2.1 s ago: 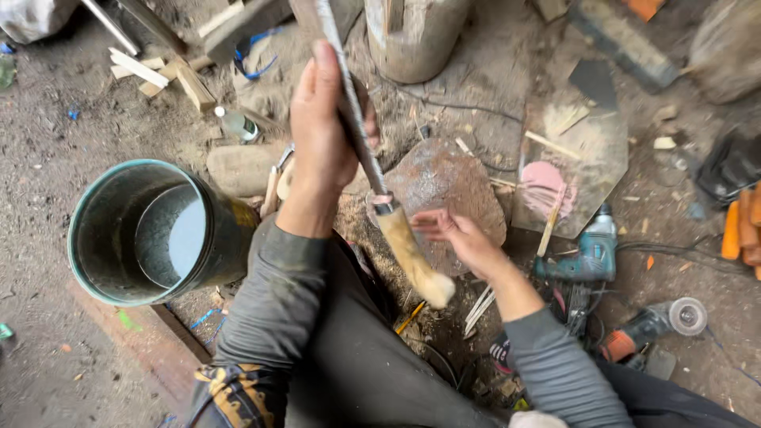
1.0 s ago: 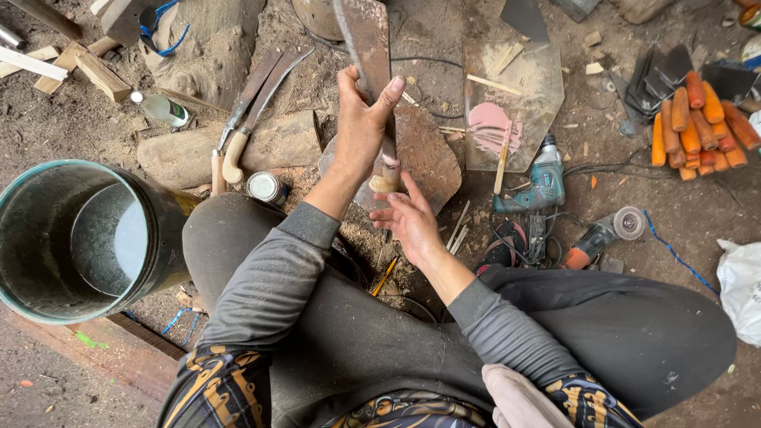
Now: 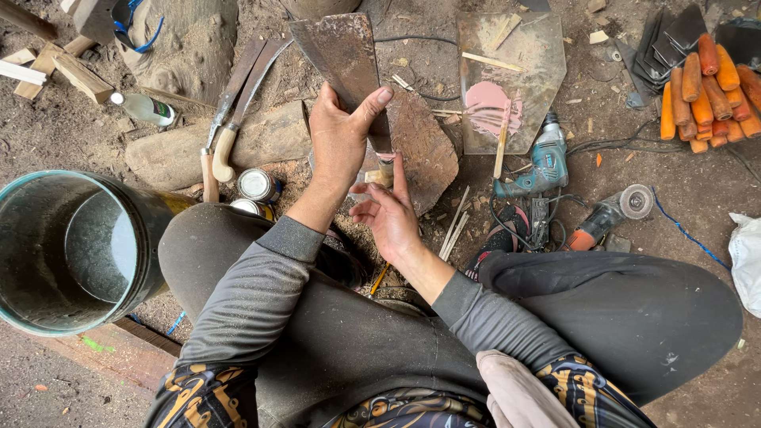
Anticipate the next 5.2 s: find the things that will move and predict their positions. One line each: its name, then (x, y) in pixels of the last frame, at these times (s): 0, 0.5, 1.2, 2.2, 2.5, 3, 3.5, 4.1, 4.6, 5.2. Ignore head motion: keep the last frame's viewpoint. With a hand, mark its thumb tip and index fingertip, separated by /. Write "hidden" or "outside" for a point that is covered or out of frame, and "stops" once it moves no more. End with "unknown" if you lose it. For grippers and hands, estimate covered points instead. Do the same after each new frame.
rusty machete with pale wooden handle: (364, 105) (361, 103) (358, 106) (344, 109) (329, 113) (271, 144) (260, 137) (271, 148) (333, 92) (389, 42)
left hand: (388, 95)/(363, 89) (385, 93)/(362, 87) (370, 92)/(356, 81) (336, 100)/(349, 88) (283, 56)/(306, 74) (214, 52)/(246, 63) (216, 65)/(243, 67) (186, 19)/outside unknown
right hand: (375, 186)/(400, 154) (385, 183)/(398, 151) (399, 183)/(388, 153) (383, 195)/(376, 157) (374, 199)/(374, 168) (351, 259)/(291, 265) (361, 250)/(267, 285) (354, 262)/(361, 227) (405, 78)/(409, 57) (376, 143)/(383, 142)

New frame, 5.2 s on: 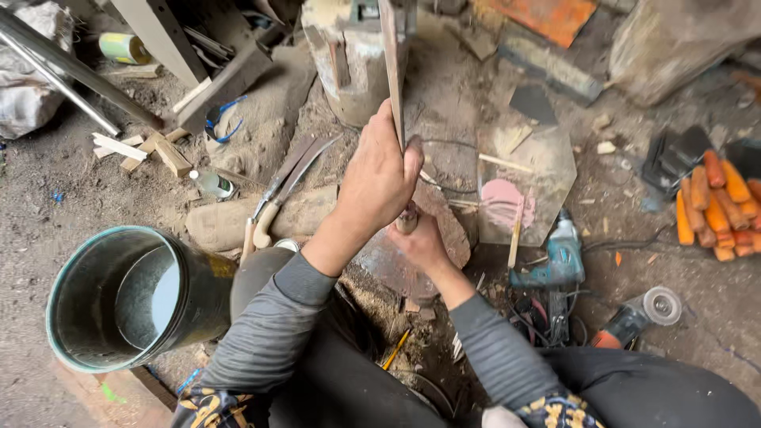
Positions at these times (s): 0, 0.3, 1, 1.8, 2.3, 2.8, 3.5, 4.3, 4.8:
rusty machete with pale wooden handle: (402, 149) (355, 175) (318, 188) (307, 213) (295, 193) (287, 194) (323, 236) (334, 185) (346, 183)
left hand: (416, 143)/(390, 105) (305, 96)/(343, 116) (304, 133)/(333, 149) (281, 123)/(330, 133) (280, 127)/(298, 142) (265, 132)/(289, 145) (260, 135)/(300, 157) (316, 118)/(345, 140) (331, 125)/(361, 144)
right hand: (390, 225)/(397, 225) (355, 270)/(364, 265) (386, 271)/(307, 314) (319, 345)/(337, 276) (309, 361)/(333, 299) (311, 361)/(343, 293) (344, 337)/(348, 337) (355, 257)/(318, 279) (376, 252)/(335, 278)

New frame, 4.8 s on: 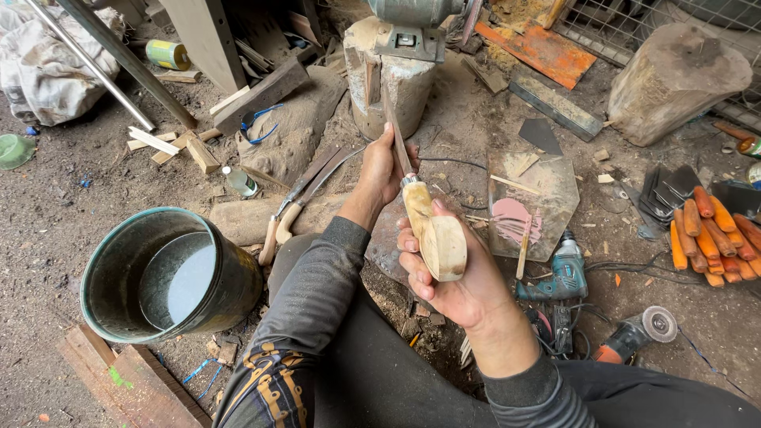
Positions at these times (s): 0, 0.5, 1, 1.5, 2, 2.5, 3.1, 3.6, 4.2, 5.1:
rusty machete with pale wooden handle: (404, 164) (405, 163) (381, 85) (354, 122) (359, 129) (365, 130) (448, 137) (557, 132) (499, 144) (417, 174)
left hand: (386, 123)/(409, 142) (400, 136)/(397, 125) (415, 155)/(411, 156) (353, 124)/(366, 138) (357, 130)/(371, 136) (362, 132)/(379, 135) (429, 153)/(457, 182) (289, 109)/(317, 120) (466, 167)/(464, 135) (390, 105)/(413, 121)
right hand: (443, 204)/(404, 225) (440, 207)/(396, 221) (425, 153)/(336, 158) (349, 350)/(317, 360) (341, 351)/(315, 359) (374, 276)/(378, 267) (497, 104)/(486, 129) (487, 118)/(486, 142) (536, 102)/(538, 155) (428, 254)/(417, 264)

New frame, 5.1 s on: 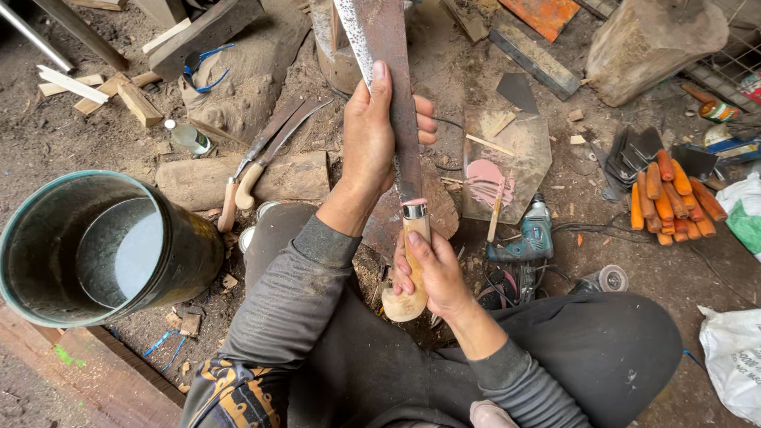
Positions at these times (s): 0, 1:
rusty machete with pale wooden handle: (405, 149) (369, 132)
left hand: (377, 66)/(403, 86) (335, 87)/(378, 93)
right hand: (415, 235)/(402, 244) (439, 244)/(392, 206)

